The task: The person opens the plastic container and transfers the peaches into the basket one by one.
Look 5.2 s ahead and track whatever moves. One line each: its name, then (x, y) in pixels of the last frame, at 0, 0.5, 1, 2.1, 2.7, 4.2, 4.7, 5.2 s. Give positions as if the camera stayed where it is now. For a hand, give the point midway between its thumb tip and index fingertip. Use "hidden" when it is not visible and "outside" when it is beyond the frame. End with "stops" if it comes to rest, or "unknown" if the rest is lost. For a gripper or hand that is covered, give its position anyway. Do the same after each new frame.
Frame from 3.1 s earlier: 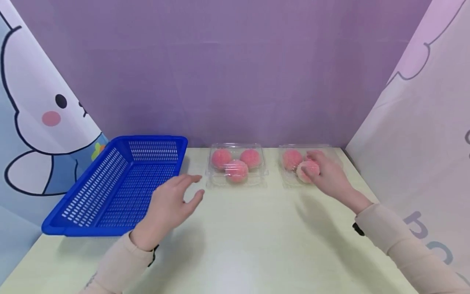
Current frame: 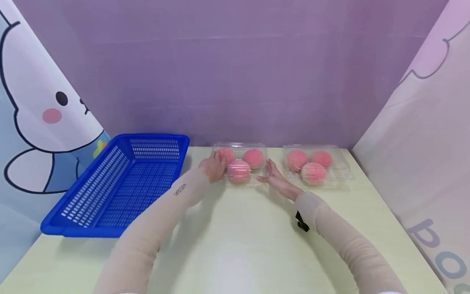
left hand: (224, 165) (222, 162) (223, 163) (238, 165) (250, 166) stops

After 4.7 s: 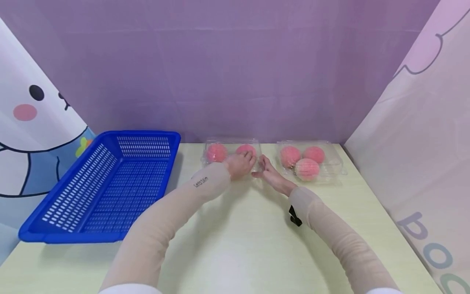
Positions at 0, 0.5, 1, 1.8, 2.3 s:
clear plastic container's hinged lid: (231, 154) (231, 155) (231, 148) (234, 145) (233, 132)
left hand: (248, 161) (247, 161) (246, 149) (250, 146) (232, 124)

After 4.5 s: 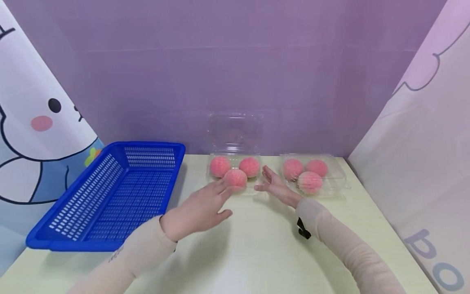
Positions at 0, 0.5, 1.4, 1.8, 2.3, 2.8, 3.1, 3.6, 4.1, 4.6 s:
left hand: (231, 201) (233, 200) (233, 181) (231, 180) (229, 159) (224, 161) (227, 167) (227, 170) (226, 171) (226, 164)

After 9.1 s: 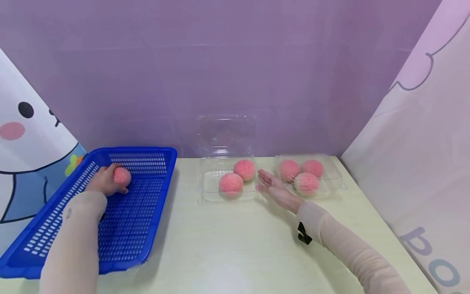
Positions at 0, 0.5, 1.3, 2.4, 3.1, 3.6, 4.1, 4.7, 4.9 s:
pink peach: (121, 176) (119, 178) (119, 179) (111, 187) stops
left hand: (123, 177) (119, 176) (118, 176) (142, 158) (191, 162) (222, 176) (233, 182) (239, 183) (238, 185)

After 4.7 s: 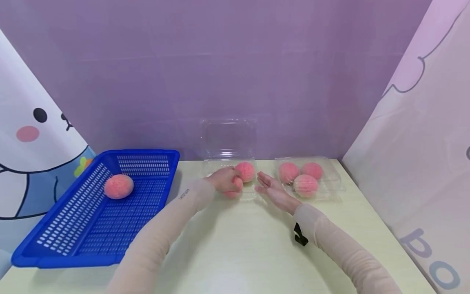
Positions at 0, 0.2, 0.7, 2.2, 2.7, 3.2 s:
pink peach: (234, 186) (233, 186) (230, 184) (239, 177) (244, 174) (218, 169)
left hand: (239, 184) (239, 185) (237, 186) (243, 181) (247, 178) (224, 172)

